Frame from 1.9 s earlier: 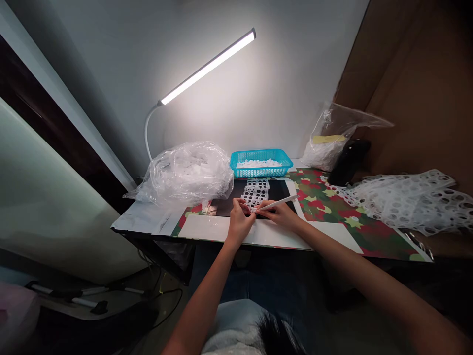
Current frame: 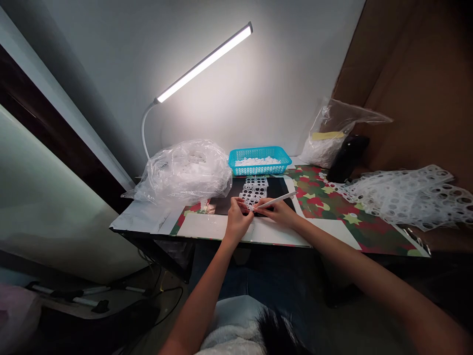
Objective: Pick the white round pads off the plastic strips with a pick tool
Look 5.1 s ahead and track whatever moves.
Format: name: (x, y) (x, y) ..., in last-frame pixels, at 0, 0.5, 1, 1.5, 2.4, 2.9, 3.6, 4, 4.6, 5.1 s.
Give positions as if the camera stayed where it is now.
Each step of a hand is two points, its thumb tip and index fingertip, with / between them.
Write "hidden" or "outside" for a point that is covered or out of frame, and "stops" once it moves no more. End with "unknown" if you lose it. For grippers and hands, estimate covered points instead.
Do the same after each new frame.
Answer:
long white pick tool: (276, 200) (274, 205) (274, 205) (272, 201) (277, 198) (293, 185) (295, 143) (292, 147) (289, 151) (277, 150)
right hand: (255, 211)/(253, 213) (254, 211)/(253, 215) (254, 209)/(252, 213) (254, 210)/(253, 212) (256, 201)/(255, 204) (269, 187)/(270, 188) (271, 143)/(275, 144) unknown

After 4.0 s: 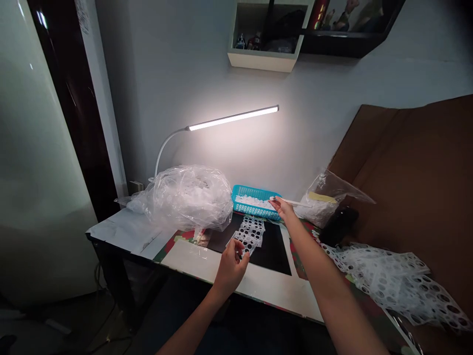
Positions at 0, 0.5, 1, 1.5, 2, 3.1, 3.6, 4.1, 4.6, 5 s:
long white pick tool: (294, 200) (290, 202) (282, 199) (310, 190) (453, 154) (401, 147) (390, 157) (379, 177) (371, 190) (374, 186)
white plastic strip with empty holes: (250, 234) (250, 234) (250, 234) (264, 230) (371, 213) (311, 216) (312, 222) (306, 226) (311, 240) (316, 243)
left hand: (248, 252)/(244, 251) (248, 252)/(244, 252) (245, 248)/(241, 250) (244, 247)/(240, 247) (247, 246)/(240, 244) (295, 259)/(299, 257) (294, 255)/(288, 251) (270, 244)/(265, 240) (274, 250)/(272, 246) (288, 263)/(285, 267)

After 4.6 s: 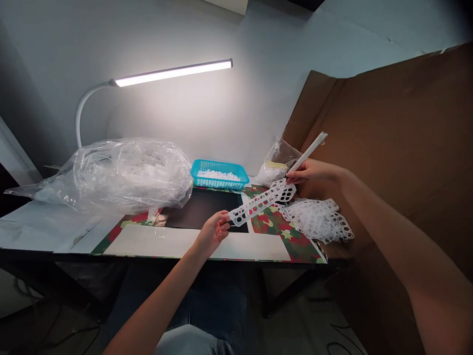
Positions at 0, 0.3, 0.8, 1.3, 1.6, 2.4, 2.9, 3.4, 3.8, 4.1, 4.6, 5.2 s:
long white pick tool: (307, 153) (310, 149) (303, 158) (307, 156) (307, 154) hidden hidden (243, 194) (251, 195) stops
white plastic strip with empty holes: (261, 202) (264, 204) (264, 205) (265, 201) (264, 201) (317, 208) stops
plastic strip with white round pads: hidden hidden hidden hidden hidden hidden hidden hidden (142, 126) (137, 120) (145, 144) (158, 137)
left hand: (230, 218)/(228, 214) (241, 226)/(240, 230) (243, 226)/(245, 231) (248, 233)/(247, 239) (249, 234)/(244, 231) (211, 164)/(209, 162) (163, 146)/(161, 145) (153, 149)/(151, 148) (141, 94)/(137, 92) (137, 84)/(133, 83) (156, 118)/(154, 122) (167, 118)/(158, 118)

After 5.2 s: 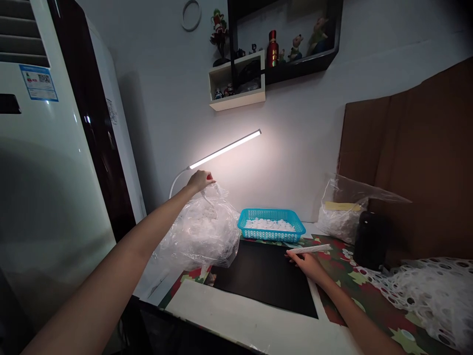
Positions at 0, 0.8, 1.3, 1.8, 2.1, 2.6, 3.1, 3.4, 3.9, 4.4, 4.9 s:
long white pick tool: (309, 249) (310, 248) (312, 255) (317, 256) (314, 260) (302, 270) (312, 270) (294, 281) (287, 278) (285, 276) (329, 254)
plastic strip with white round pads: (212, 196) (227, 211) (253, 261) (278, 265) (277, 269) (276, 273) (273, 272) (271, 271) (271, 272) (270, 271) (269, 246)
left hand: (217, 182)/(212, 183) (234, 192)/(226, 195) (271, 237)/(271, 234) (285, 262)/(280, 253) (282, 259)/(275, 257) (278, 255)/(277, 258) (272, 257)/(265, 258) (271, 249)/(269, 252) (273, 253)/(266, 245) (273, 251)/(276, 247) (265, 205)/(276, 216)
right hand: (287, 251)/(285, 257) (285, 248)/(283, 253) (285, 237)/(280, 239) (292, 237)/(289, 241) (286, 241)/(284, 247) (284, 244)/(281, 252) (286, 244)/(284, 249) (280, 250)/(281, 259) (272, 258)/(285, 261) (272, 263)/(276, 254) (298, 226)/(288, 226)

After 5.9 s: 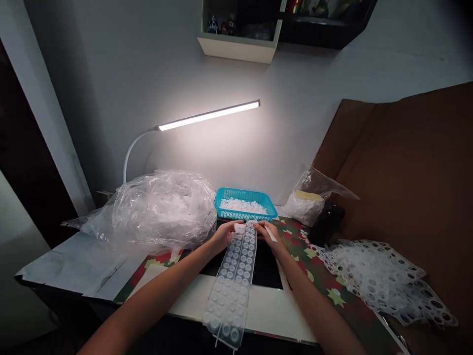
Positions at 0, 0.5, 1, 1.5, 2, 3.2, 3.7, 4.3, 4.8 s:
long white pick tool: (269, 233) (272, 234) (280, 238) (270, 245) (266, 245) (266, 244) (276, 236) (269, 246) (270, 247)
left hand: (240, 227)/(245, 222) (240, 221)/(244, 226) (246, 230)/(245, 230) (246, 230)/(246, 230) (247, 233)/(246, 232) (248, 237)/(247, 235) (249, 236)/(249, 237) (247, 233)/(246, 236) (246, 236)/(245, 237)
right hand: (254, 223)/(256, 227) (256, 225)/(257, 228) (266, 217)/(258, 218) (254, 227)/(252, 225) (248, 234)/(245, 237) (252, 229)/(248, 233) (264, 221)/(260, 224) (250, 234)/(249, 239) (251, 235)/(248, 239)

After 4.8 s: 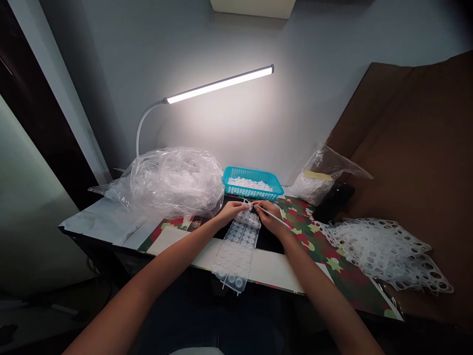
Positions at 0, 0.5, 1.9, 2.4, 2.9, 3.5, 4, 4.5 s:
long white pick tool: (273, 217) (272, 217) (273, 212) (283, 210) (281, 209) (277, 215) (274, 218) (271, 216)
right hand: (255, 206)/(253, 210) (254, 209)/(251, 213) (266, 200)/(265, 206) (259, 205)/(262, 210) (259, 206)/(261, 210) (256, 207)/(255, 211) (254, 210)/(252, 213) (258, 203)/(254, 207)

